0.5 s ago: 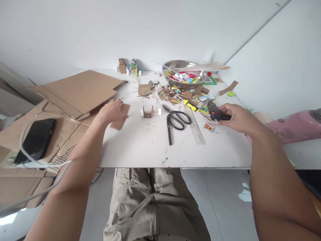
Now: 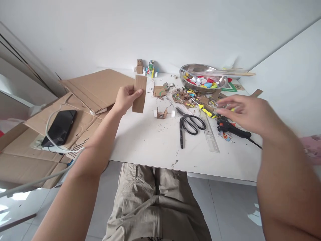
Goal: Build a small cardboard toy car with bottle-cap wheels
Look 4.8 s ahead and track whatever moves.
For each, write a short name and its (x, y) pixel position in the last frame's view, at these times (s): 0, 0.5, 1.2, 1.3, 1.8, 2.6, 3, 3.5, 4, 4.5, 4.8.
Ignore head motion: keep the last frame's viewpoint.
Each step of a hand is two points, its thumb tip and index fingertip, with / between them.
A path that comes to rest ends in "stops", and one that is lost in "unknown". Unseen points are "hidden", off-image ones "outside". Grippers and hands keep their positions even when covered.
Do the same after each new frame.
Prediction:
rectangular cardboard strip with print on one side: (140, 94) (165, 86) (166, 97) (165, 97) (164, 98) (165, 99) (166, 100) (164, 108) (163, 116) stops
left hand: (144, 91)/(140, 94) (161, 101)/(157, 89) (156, 120)/(156, 105) (156, 120)/(157, 105) (155, 118)/(159, 109) (157, 118)/(158, 111) (157, 118)/(158, 111) (157, 118)/(157, 112) (157, 118)/(157, 112) (158, 118)/(160, 108) (157, 117)/(160, 109)
right hand: (211, 111)/(212, 109) (162, 95)/(163, 97) (165, 102)/(166, 105) (165, 103)/(166, 106) (161, 103)/(164, 106) (164, 104)/(167, 109) (165, 105)/(168, 110) (169, 110)/(164, 111) (168, 116)/(158, 109) (162, 114)/(158, 109) (166, 111)/(158, 110)

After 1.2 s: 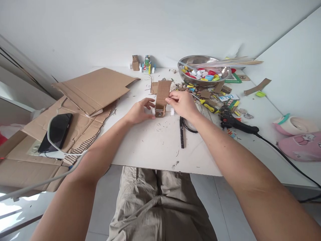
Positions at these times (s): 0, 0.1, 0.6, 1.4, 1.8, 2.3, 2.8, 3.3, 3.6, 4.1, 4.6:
rectangular cardboard strip with print on one side: (163, 94) (162, 95) (162, 96) (162, 96) (163, 98) (161, 106) (161, 114) (161, 114) (162, 113) (162, 109) (163, 94)
left hand: (155, 119)/(154, 103) (155, 118)/(155, 103) (154, 117)/(157, 107) (155, 117)/(156, 109) (155, 117)/(156, 110) (155, 117)/(155, 110) (155, 116)/(155, 110) (157, 117)/(158, 106) (155, 116)/(158, 107) (156, 116)/(158, 106) (154, 118)/(156, 108)
right hand: (163, 100)/(165, 103) (163, 100)/(164, 104) (159, 100)/(163, 104) (161, 102)/(166, 106) (163, 103)/(166, 108) (167, 108)/(162, 109) (167, 114)/(156, 107) (160, 112)/(156, 107) (165, 108)/(156, 108) (167, 110)/(157, 107) (160, 98)/(168, 103)

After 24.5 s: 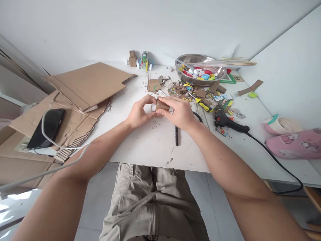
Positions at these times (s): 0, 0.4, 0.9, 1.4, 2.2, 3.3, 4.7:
cardboard toy car with white bottle-cap wheels: (158, 108) (155, 107) (153, 107) (150, 108) (155, 112) stops
rectangular cardboard strip with print on one side: (163, 105) (159, 104) (158, 108) (157, 111) (167, 103) (162, 98) (162, 96)
left hand: (163, 113)/(154, 106) (160, 110)/(149, 101) (159, 109)/(146, 100) (155, 108)/(147, 104) (155, 114)/(155, 105) (153, 101)/(153, 101) (157, 99)/(150, 98)
right hand: (152, 111)/(150, 101) (155, 115)/(151, 98) (161, 111)/(151, 102) (161, 111)/(149, 105) (158, 105)/(158, 104) (158, 101)/(157, 100) (159, 99)/(157, 97)

